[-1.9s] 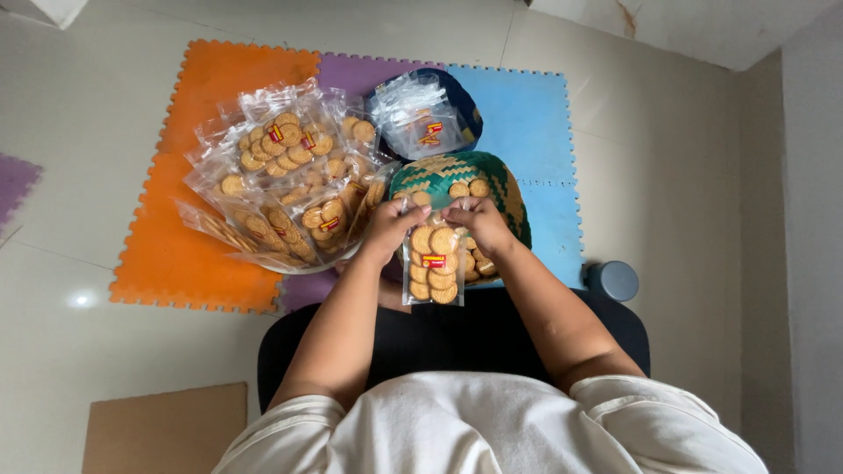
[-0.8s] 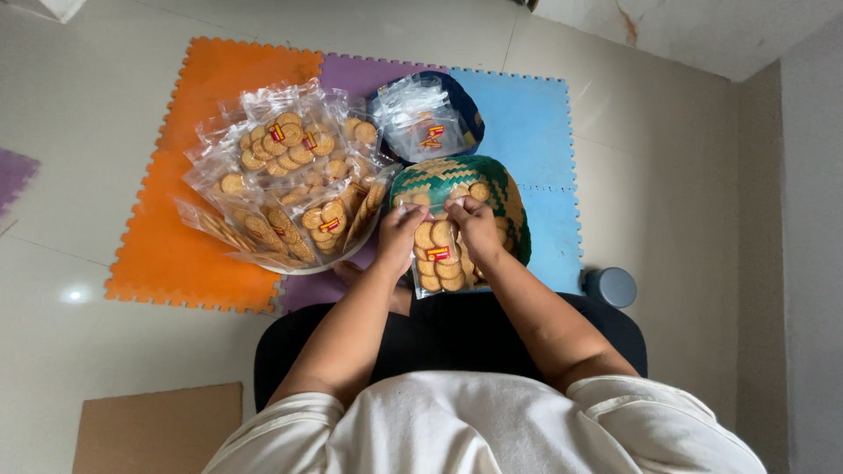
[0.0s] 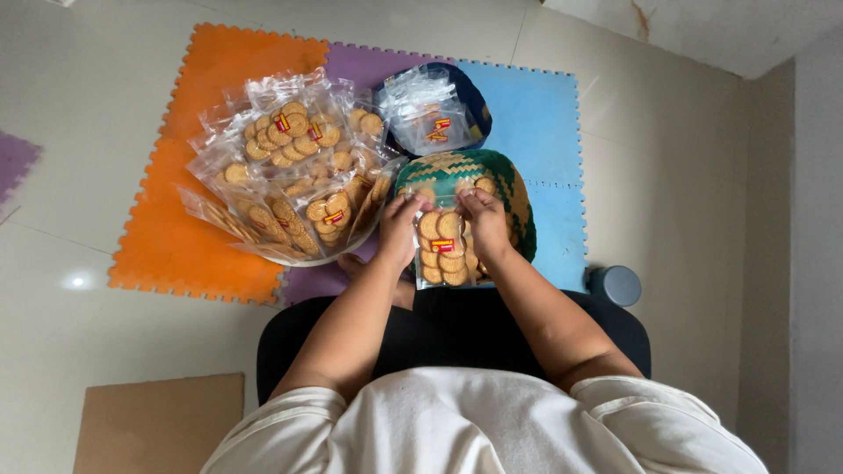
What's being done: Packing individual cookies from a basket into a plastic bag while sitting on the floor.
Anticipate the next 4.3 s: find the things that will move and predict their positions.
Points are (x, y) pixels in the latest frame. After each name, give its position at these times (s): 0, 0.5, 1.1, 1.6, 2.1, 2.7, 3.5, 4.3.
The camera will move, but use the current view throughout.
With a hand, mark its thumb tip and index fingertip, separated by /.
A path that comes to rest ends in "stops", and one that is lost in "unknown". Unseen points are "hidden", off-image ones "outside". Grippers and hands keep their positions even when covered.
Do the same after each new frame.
clear bag full of cookies: (443, 242) (445, 247) (442, 241) (439, 240) (437, 189) (301, 149) (332, 209) (338, 203)
clear zip bag with red label: hidden hidden hidden hidden hidden hidden (437, 130) (446, 107)
left hand: (419, 194)/(420, 198) (441, 206)/(440, 203) (427, 196)/(427, 196) (420, 193)/(417, 196) (417, 202)/(415, 178) (278, 132)/(292, 125) (366, 231)/(368, 204) (368, 225)/(371, 203)
right hand: (463, 192)/(459, 200) (445, 202)/(448, 205) (458, 194)/(460, 202) (464, 191)/(465, 201) (503, 165)/(498, 169) (493, 172)/(481, 178) (472, 139)/(478, 135) (480, 120)/(490, 111)

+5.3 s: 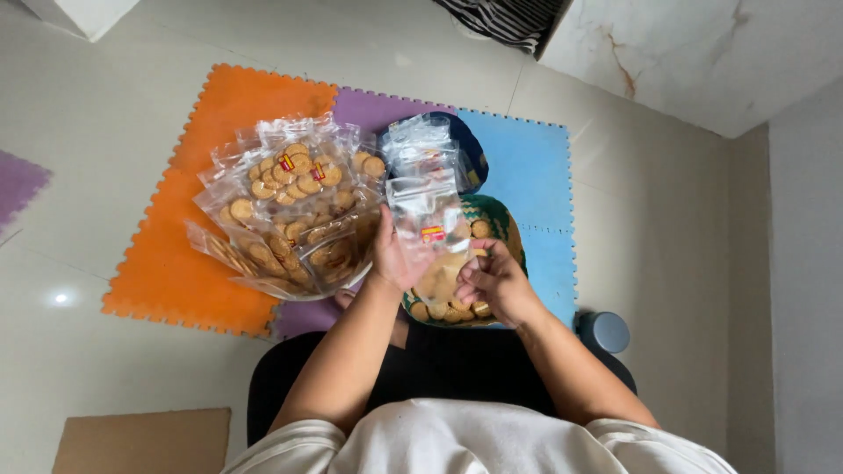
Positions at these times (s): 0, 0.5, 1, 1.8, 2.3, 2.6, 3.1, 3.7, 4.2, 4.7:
clear zip bag with red label: (429, 234) (432, 271) (434, 278) (436, 285) (426, 290) (422, 293) (441, 268) (439, 262) (430, 256) (410, 235)
left hand: (376, 200)/(421, 188) (395, 225)/(450, 213) (412, 237)/(464, 233) (412, 241)/(462, 241) (436, 264)/(468, 250) (439, 271)/(465, 250) (441, 251)/(457, 243) (406, 227)/(455, 233) (403, 221)/(440, 208) (378, 206)/(417, 192)
right hand: (467, 268)/(471, 241) (455, 257)/(479, 206) (440, 254)/(447, 224) (456, 250)/(452, 238) (455, 253)/(464, 255) (453, 286)/(455, 273) (472, 271)/(477, 268) (455, 233)/(460, 231) (449, 219)/(455, 214) (429, 311)/(429, 294)

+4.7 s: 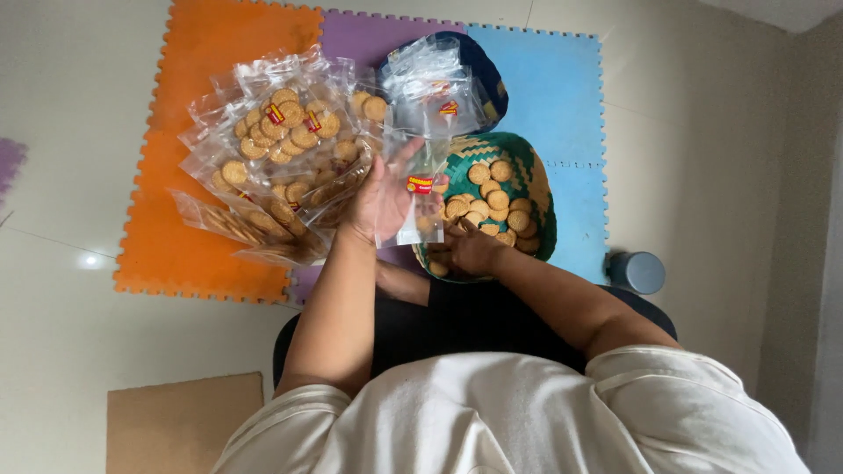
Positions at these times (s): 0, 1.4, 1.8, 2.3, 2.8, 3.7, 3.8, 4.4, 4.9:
clear zip bag with red label: (414, 187) (417, 188) (417, 188) (430, 207) (442, 225) (452, 175) (443, 168) (433, 165) (433, 161)
round golden cookie: hidden (438, 258) (450, 257) (511, 142) (468, 186) (437, 176) (425, 171) (415, 169) (415, 167)
left hand: (377, 157)/(420, 140) (375, 161)/(420, 150) (375, 159)/(422, 149) (397, 174)/(441, 173) (423, 190)/(459, 195) (443, 199)/(443, 194) (435, 192)/(434, 187) (426, 190)/(427, 189) (425, 188)/(428, 187)
right hand: (441, 267)/(441, 249) (480, 258)/(476, 246) (445, 249)/(441, 243) (526, 142)/(521, 140) (478, 183)/(481, 170) (512, 149)/(514, 152) (539, 127)/(536, 129) (470, 233)/(474, 216) (470, 242)/(477, 222)

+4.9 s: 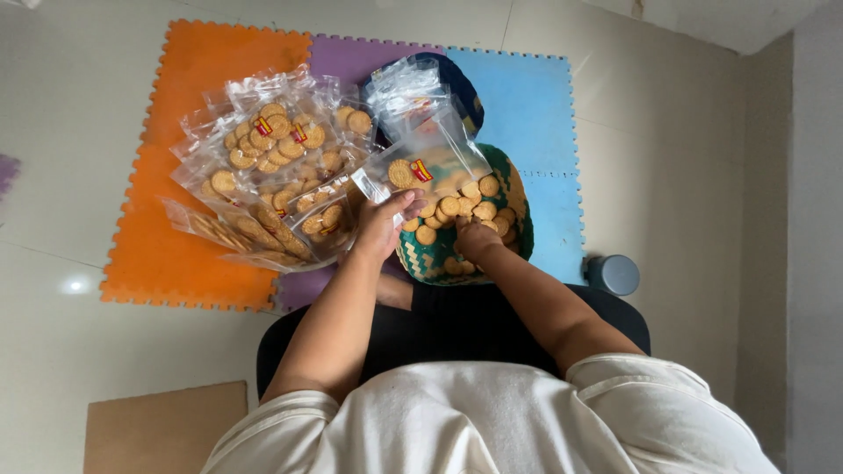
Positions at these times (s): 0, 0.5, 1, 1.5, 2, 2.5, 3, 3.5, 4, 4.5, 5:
clear zip bag with red label: (419, 169) (416, 170) (420, 175) (420, 176) (423, 177) (436, 186) (434, 190) (440, 189) (438, 201) stops
round golden cookie: (402, 174) (398, 175) (404, 179) (404, 178) (407, 179) (416, 182) (409, 185) (416, 184) (412, 193) (399, 192) (396, 191)
round golden cookie: hidden (474, 173) (483, 156) (496, 150) (476, 167) (445, 192) (435, 205) (432, 202) (420, 217) (415, 212) (401, 215)
right hand: (458, 248)/(465, 228) (476, 179)/(487, 172) (492, 156)/(503, 146) (505, 150)/(515, 142) (481, 164)/(484, 153) (465, 199)/(460, 182) (449, 207)/(447, 189) (439, 206)/(444, 190) (450, 223)/(440, 202) (437, 222)/(430, 210) (449, 210)/(446, 208)

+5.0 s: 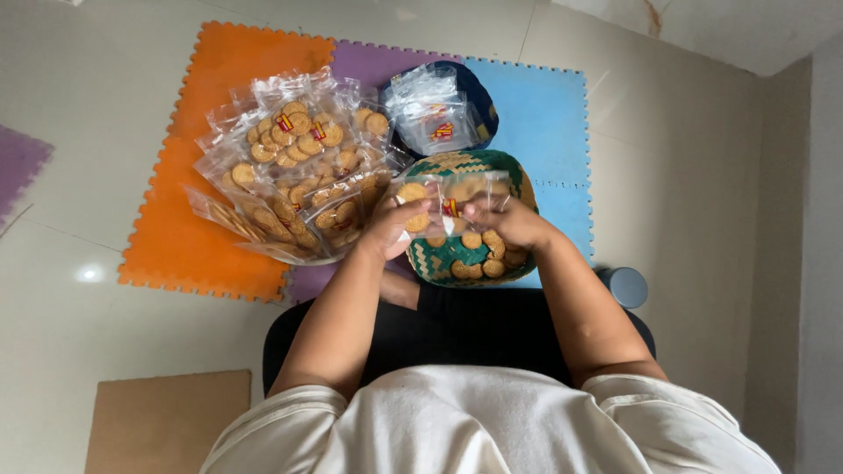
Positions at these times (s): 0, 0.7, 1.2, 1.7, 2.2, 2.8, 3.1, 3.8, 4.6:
clear zip bag with red label: (449, 205) (443, 189) (433, 184) (439, 189) (457, 197) stops
round golden cookie: (412, 195) (397, 189) (387, 187) (394, 189) (415, 198) stops
round golden cookie: (416, 219) (408, 215) (397, 211) (403, 213) (423, 224) (433, 227) (428, 227) (432, 226) (437, 224)
round golden cookie: hidden hidden (501, 169) (495, 173) (453, 202) (447, 202) (448, 203) (449, 199) (441, 194)
left hand: (427, 201)/(430, 182) (414, 197)/(421, 174) (404, 194)/(412, 171) (412, 195)/(419, 175) (435, 207)/(430, 193) (448, 214)/(441, 199) (442, 216)/(435, 200) (446, 216)/(438, 198) (446, 206)/(439, 193)
right hand: (464, 215)/(461, 214) (466, 240)/(464, 231) (513, 177)/(507, 165) (500, 176)/(507, 164) (473, 216)/(470, 185) (450, 206)/(464, 197) (454, 219)/(462, 202) (460, 213)/(465, 192) (459, 204)/(462, 191)

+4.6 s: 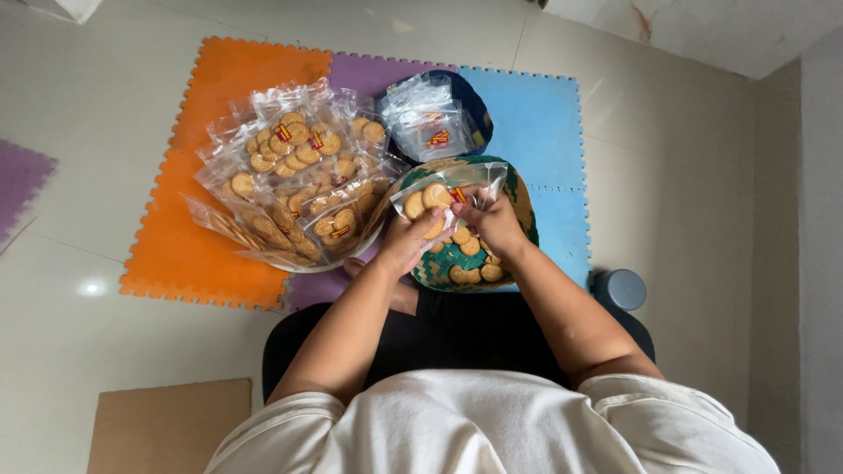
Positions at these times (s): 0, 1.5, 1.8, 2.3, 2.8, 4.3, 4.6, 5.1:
clear zip bag with red label: (452, 198) (433, 188) (433, 190) (436, 191) (443, 200) (424, 185) (420, 186) (426, 194)
round golden cookie: (415, 205) (386, 195) (388, 195) (393, 194) (397, 200) (376, 191) (372, 190) (380, 193)
round golden cookie: (432, 228) (401, 220) (402, 221) (407, 220) (410, 226) (392, 218) stops
round golden cookie: (436, 198) (410, 189) (410, 191) (417, 191) (421, 197) (398, 183) (394, 183) (402, 189)
round golden cookie: hidden (507, 159) (494, 172) (460, 198) (447, 212) (410, 204) (405, 206) (412, 212)
round golden cookie: hidden hidden hidden hidden hidden hidden (481, 196) (489, 174)
left hand: (441, 210)/(434, 197) (405, 195)/(409, 193) (407, 197)/(409, 195) (415, 201)/(413, 195) (422, 205)/(418, 199) (399, 194)/(396, 186) (396, 196)/(391, 186) (403, 205)/(396, 189)
right hand: (454, 208)/(457, 194) (512, 161)/(526, 150) (498, 171)/(508, 160) (467, 201)/(474, 180) (468, 213)/(462, 197) (473, 244)/(474, 236) (476, 212)/(481, 205) (497, 175)/(505, 165)

